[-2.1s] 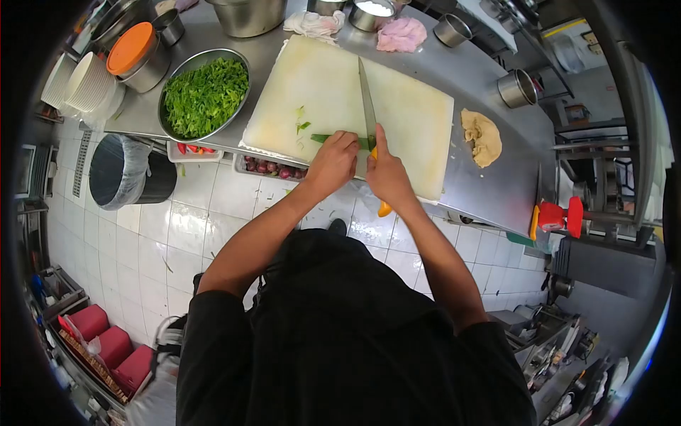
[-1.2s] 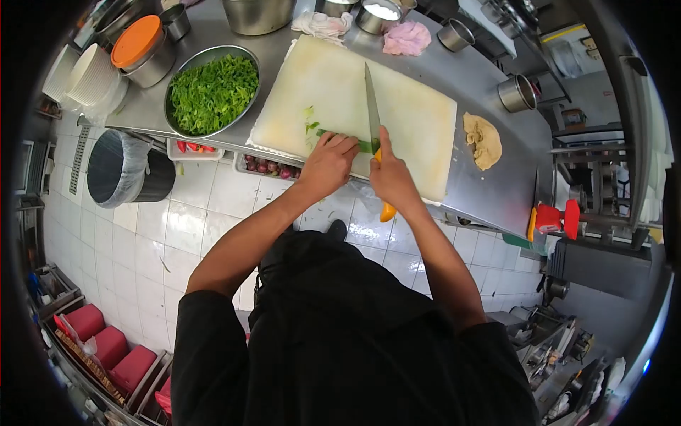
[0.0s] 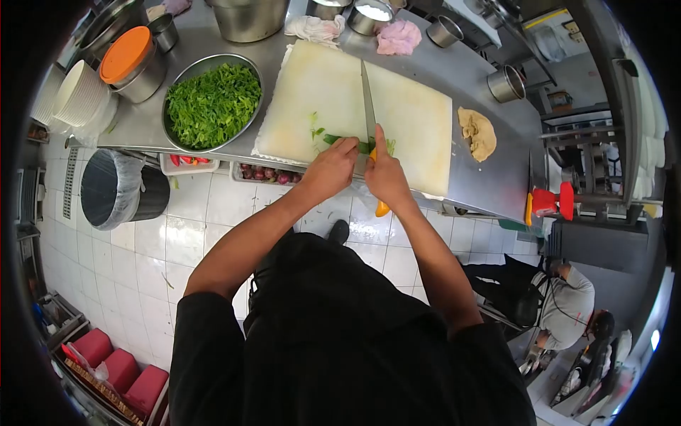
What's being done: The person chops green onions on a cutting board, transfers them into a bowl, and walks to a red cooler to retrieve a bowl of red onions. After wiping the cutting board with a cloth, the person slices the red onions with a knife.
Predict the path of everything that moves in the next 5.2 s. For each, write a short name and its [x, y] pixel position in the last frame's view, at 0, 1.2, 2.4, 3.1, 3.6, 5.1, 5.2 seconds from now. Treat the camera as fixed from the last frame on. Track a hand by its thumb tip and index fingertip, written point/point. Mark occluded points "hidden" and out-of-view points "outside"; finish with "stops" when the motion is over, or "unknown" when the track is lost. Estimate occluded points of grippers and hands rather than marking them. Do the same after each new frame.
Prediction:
yellow-handled knife: [371, 128] [365, 136] [356, 127] [357, 131] [360, 128] [348, 128] [349, 125]
bunch of green onions: [355, 145] [350, 149] [345, 144] [346, 145] [349, 145] [343, 142] [341, 142]
left hand: [349, 162]/[354, 153] [335, 152]/[340, 148] [329, 150]/[334, 145] [330, 148]/[336, 146] [334, 148]/[338, 147] [332, 148]/[334, 149] [331, 151]/[334, 152]
right hand: [370, 162]/[383, 126] [365, 172]/[377, 133] [356, 164]/[369, 127] [357, 166]/[369, 127] [364, 161]/[372, 121] [347, 164]/[361, 123] [352, 158]/[363, 118]

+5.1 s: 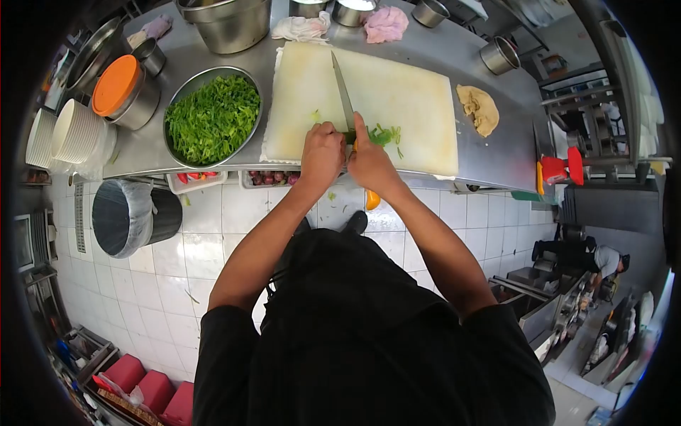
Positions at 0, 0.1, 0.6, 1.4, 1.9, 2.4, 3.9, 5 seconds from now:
yellow-handled knife: [351, 121] [352, 118] [349, 123] [351, 124] [360, 118] [361, 115] [425, 111] [425, 111]
bunch of green onions: [349, 136] [347, 136] [348, 137] [347, 137] [359, 133] [359, 133] [364, 131] hidden
steel bowl of chopped green onions: [213, 117] [213, 117] [213, 117] [213, 117] [213, 117] [213, 117] [204, 175] [319, 240]
left hand: [338, 143]/[341, 144] [339, 147]/[341, 147] [336, 142]/[343, 140] [337, 142]/[342, 140] [341, 142]/[343, 142] [361, 123]/[355, 120] [198, 228]/[187, 212] [309, 283]/[300, 266]
right hand: [356, 157]/[364, 115] [360, 151]/[365, 110] [353, 151]/[360, 111] [354, 161]/[366, 118] [364, 145]/[374, 118] [383, 159]/[390, 137] [358, 134]/[392, 118] [398, 158]/[397, 147]

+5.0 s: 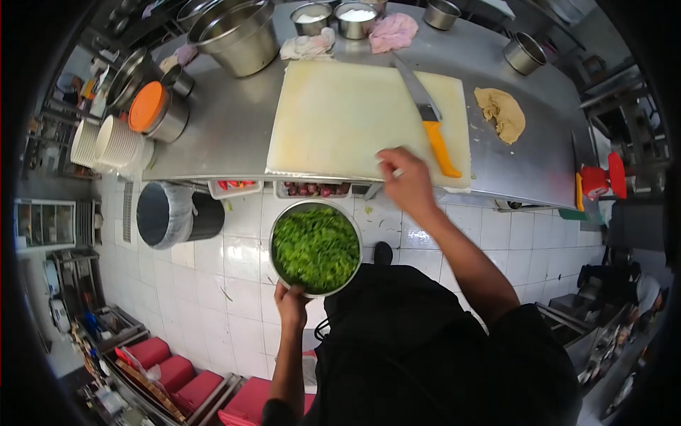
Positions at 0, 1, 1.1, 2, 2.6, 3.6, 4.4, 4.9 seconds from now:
steel bowl of chopped green onions: [315, 248] [207, 133] [205, 128] [241, 220] [432, 239] [422, 232] [394, 230] [379, 238]
empty steel mixing bowl: hidden hidden hidden hidden hidden [425, 165] [425, 164] [366, 178]
left hand: [302, 288]/[297, 271] [200, 175]/[197, 164] [199, 168]/[197, 160] [237, 262]/[239, 253] [408, 267]/[400, 256] [398, 259]/[393, 251] [386, 265]/[380, 260] [379, 270]/[373, 268]
right hand: [384, 167]/[380, 156] [430, 80]/[427, 77] [374, 59]/[372, 50] [394, 264]/[388, 256] [479, 200]/[476, 202] [493, 184]/[488, 184] [434, 180]/[432, 177] [386, 186]/[383, 184]

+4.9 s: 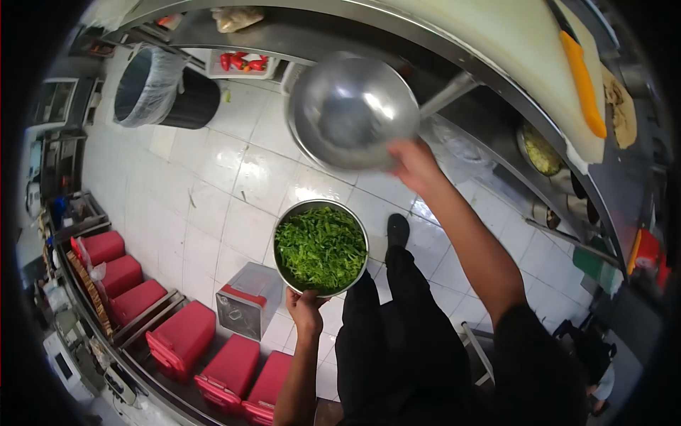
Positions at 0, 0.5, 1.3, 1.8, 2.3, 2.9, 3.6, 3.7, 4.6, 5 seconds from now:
steel bowl of chopped green onions: [320, 248] [332, 258] [437, 169] [410, 187] [410, 187] hidden hidden hidden hidden hidden
empty steel mixing bowl: [352, 114] [256, 87] [256, 87] [256, 87] [256, 87] [256, 87] hidden hidden hidden hidden
left hand: [310, 288]/[303, 278] [309, 290]/[304, 277] [398, 173]/[397, 160] [317, 312]/[315, 304] [194, 421]/[192, 413] outside outside outside outside outside
right hand: [389, 146]/[386, 139] [288, 76]/[293, 85] [536, 277]/[532, 267] [371, 335]/[369, 327] [327, 331]/[333, 322] [283, 423]/[280, 415] [291, 417]/[287, 408] [291, 419]/[288, 413] outside outside

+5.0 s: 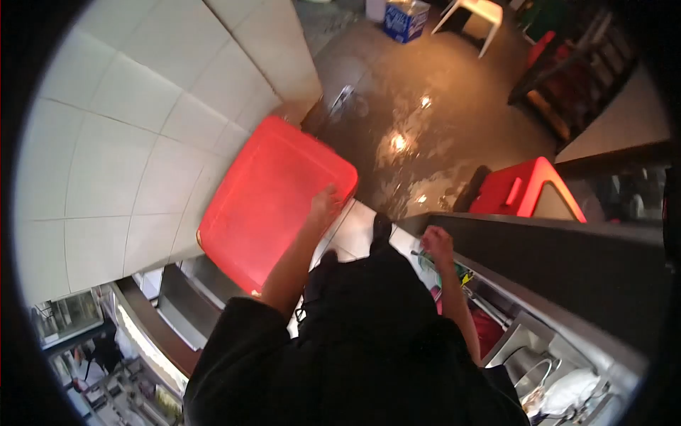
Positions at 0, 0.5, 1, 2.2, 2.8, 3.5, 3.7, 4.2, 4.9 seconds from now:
red cooler with chipped hinged lid: [271, 202] [263, 207] [217, 190] [178, 186] [232, 195] [276, 242] stops
dark serving tray: [555, 204] [555, 204] [555, 204] [555, 204] [555, 204] [555, 204] [555, 204] [582, 249] [577, 264]
left hand: [337, 202]/[335, 204] [277, 247]/[289, 239] [184, 230]/[201, 225] [160, 207]/[165, 204] [239, 250]/[261, 249] [438, 65]/[426, 66] [532, 108]/[522, 107] [557, 190]/[553, 182] [565, 202]/[553, 203]
right hand: [427, 233]/[424, 231] [422, 246]/[422, 245] [412, 239]/[412, 240] [427, 208]/[426, 209] [448, 188]/[451, 197] [529, 231]/[506, 229] [546, 244]/[525, 232] [530, 250]/[528, 238] [535, 238]/[533, 239]

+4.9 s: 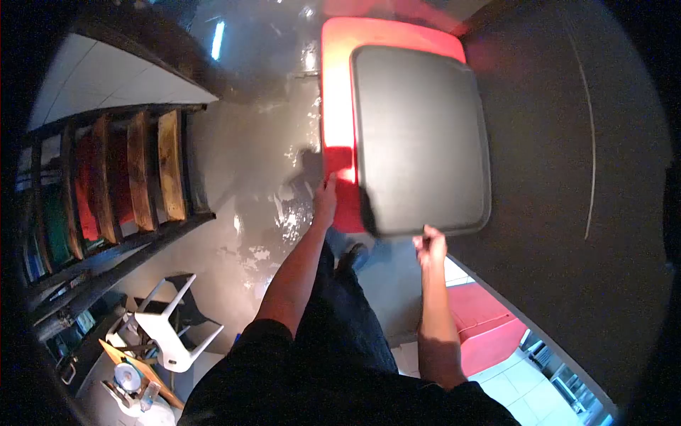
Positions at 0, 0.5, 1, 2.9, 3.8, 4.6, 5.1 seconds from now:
dark serving tray: [420, 141] [408, 252] [407, 208] [255, 250] [275, 308] [298, 298] [298, 290]
red cooler with hinged lid: [346, 96] [346, 96] [346, 96] [398, 126] [462, 119] [491, 117] [513, 129]
left hand: [332, 175]/[334, 178] [330, 171]/[342, 177] [343, 223]/[337, 215] [207, 293]/[208, 295] [284, 358]/[273, 350] [295, 354]/[278, 339] [296, 346]/[281, 332]
right hand: [426, 227]/[429, 230] [420, 339]/[418, 334] [394, 299]/[392, 296] [471, 202]/[482, 209] [394, 106]/[385, 107] [453, 118]/[465, 120] [493, 126]/[498, 123]

